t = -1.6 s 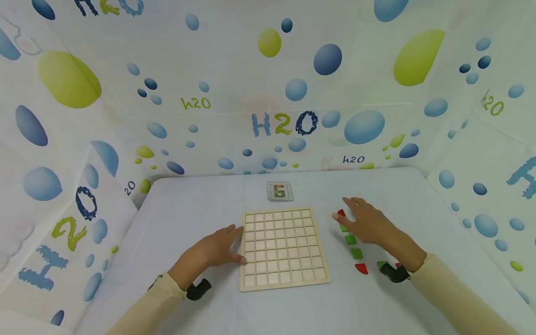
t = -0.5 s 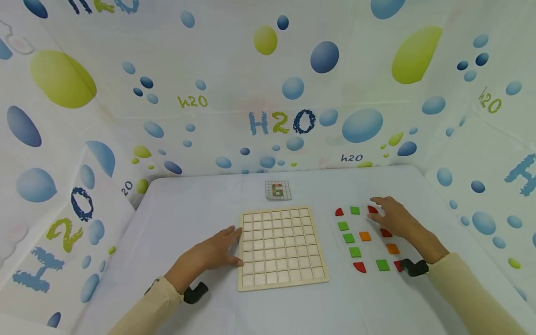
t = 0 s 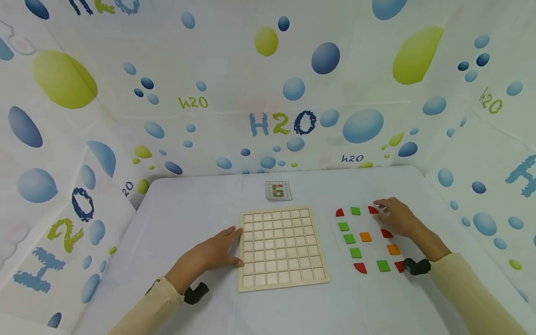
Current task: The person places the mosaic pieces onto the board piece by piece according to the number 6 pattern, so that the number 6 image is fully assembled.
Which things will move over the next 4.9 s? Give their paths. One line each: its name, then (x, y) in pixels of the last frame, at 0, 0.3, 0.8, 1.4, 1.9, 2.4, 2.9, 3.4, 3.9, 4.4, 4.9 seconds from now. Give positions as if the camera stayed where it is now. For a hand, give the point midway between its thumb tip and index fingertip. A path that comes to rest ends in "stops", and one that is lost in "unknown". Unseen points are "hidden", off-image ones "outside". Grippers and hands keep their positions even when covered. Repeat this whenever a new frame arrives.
red quarter-circle mosaic piece: (374, 210) (374, 210) (373, 210) (373, 210) (373, 209) (366, 206) (346, 207) (326, 212) (306, 216) (292, 220) (287, 221)
right hand: (367, 211) (368, 211) (367, 211) (367, 212) (367, 212) (359, 209) (338, 209) (319, 213) (298, 217) (284, 222) (281, 223)

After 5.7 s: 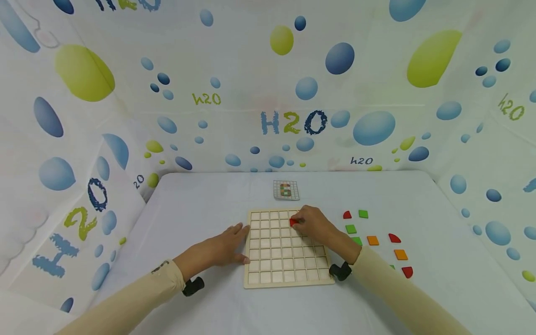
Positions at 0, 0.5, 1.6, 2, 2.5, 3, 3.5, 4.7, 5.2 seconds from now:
green square mosaic piece: (363, 214) (363, 214) (363, 214) (363, 214) (363, 214) (364, 214) (364, 214) (340, 210) (319, 213)
right hand: (286, 222) (285, 223) (332, 204) (353, 211) (358, 215) (356, 215) (356, 215) (334, 209) (312, 213)

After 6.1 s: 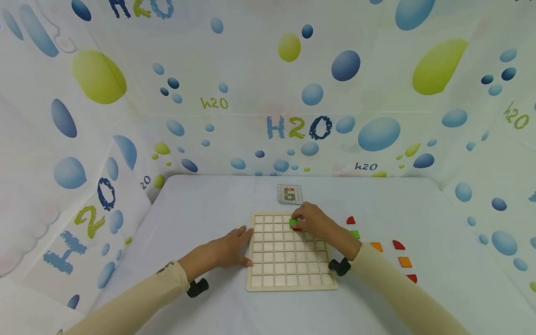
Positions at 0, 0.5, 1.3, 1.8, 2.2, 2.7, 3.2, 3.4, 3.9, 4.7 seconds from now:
right hand: (285, 223) (281, 230) (280, 231) (286, 220) (308, 212) (339, 212) (347, 220) (345, 220) (343, 221) (336, 215)

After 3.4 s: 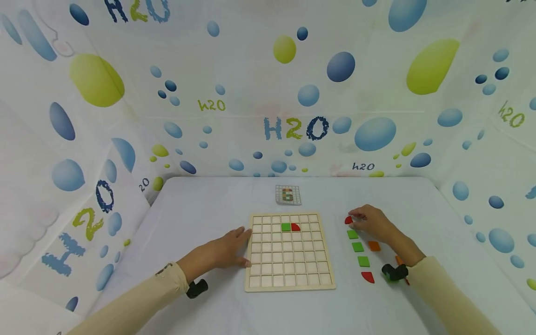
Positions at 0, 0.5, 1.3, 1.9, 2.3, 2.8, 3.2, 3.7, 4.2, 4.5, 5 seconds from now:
red quarter-circle mosaic piece: (348, 221) (348, 220) (340, 215) (306, 215) (291, 220) (279, 226) stops
right hand: (343, 220) (341, 221) (334, 215) (300, 217) (284, 221) (272, 228) (270, 230) (269, 230) (274, 227) (291, 219) (326, 214)

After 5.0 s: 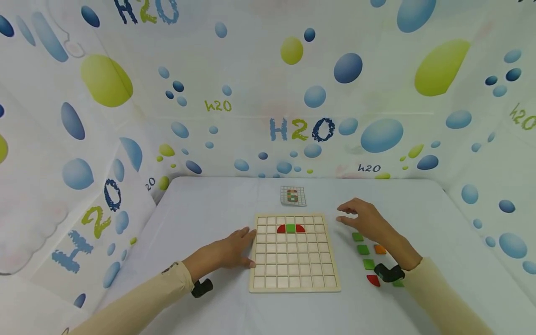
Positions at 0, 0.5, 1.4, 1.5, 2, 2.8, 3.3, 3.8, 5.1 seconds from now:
green square mosaic piece: (358, 236) (358, 236) (357, 236) (357, 236) (357, 235) (344, 232) (323, 230) (307, 231) (283, 238)
right hand: (331, 215) (349, 227) (350, 237) (350, 237) (350, 235) (337, 232) (316, 231) (299, 232) (276, 241)

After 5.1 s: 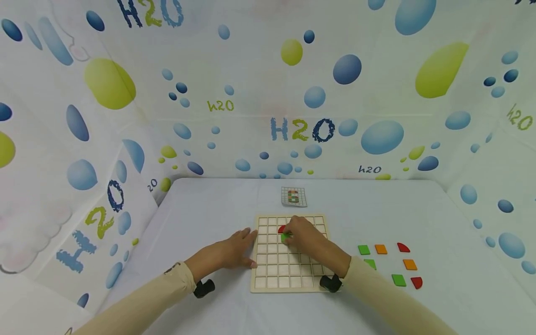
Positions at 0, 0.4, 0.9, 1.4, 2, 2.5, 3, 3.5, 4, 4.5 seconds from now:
right hand: (277, 241) (274, 241) (274, 241) (286, 231) (336, 218) (384, 224) (393, 243) (393, 248) stops

